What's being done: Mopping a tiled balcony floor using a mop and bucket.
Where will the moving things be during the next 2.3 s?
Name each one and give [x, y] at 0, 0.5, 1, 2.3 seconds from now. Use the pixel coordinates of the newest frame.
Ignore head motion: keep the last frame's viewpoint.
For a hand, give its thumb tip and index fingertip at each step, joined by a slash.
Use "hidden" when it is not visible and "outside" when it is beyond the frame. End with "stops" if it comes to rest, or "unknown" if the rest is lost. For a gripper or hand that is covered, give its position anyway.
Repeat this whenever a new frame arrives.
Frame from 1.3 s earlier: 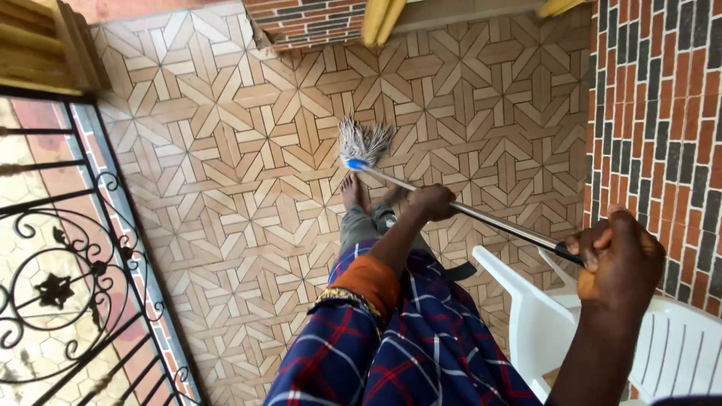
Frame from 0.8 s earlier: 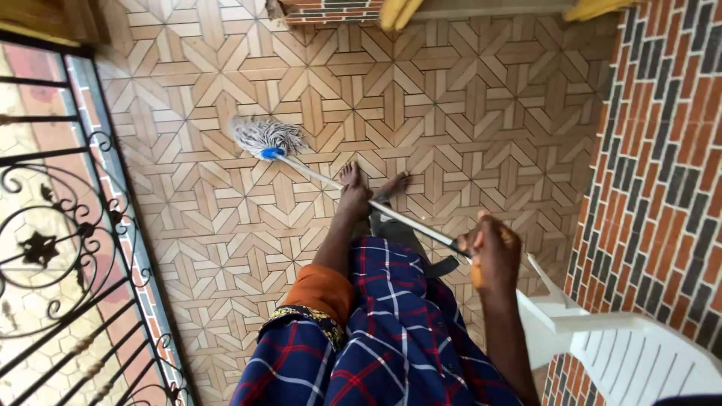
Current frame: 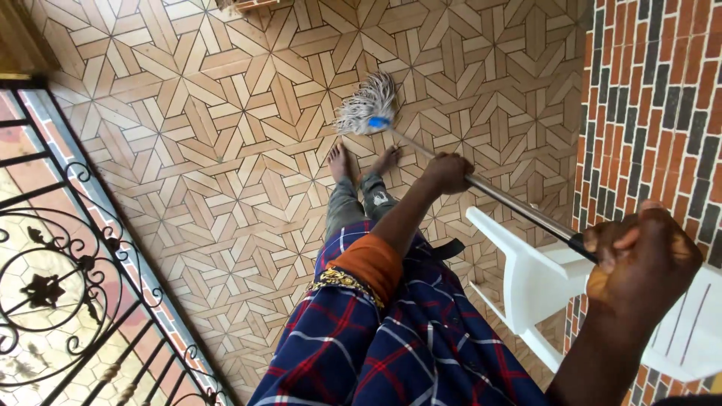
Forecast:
string mop with metal handle: [465, 177] [383, 177] [441, 166] [431, 172]
left hand: [471, 182]/[465, 179] [396, 184]/[400, 158] [455, 169]/[457, 159] [440, 178]/[445, 166]
right hand: [648, 211]/[626, 255] [539, 185]/[535, 204] [555, 230]/[542, 267] [563, 238]/[551, 260]

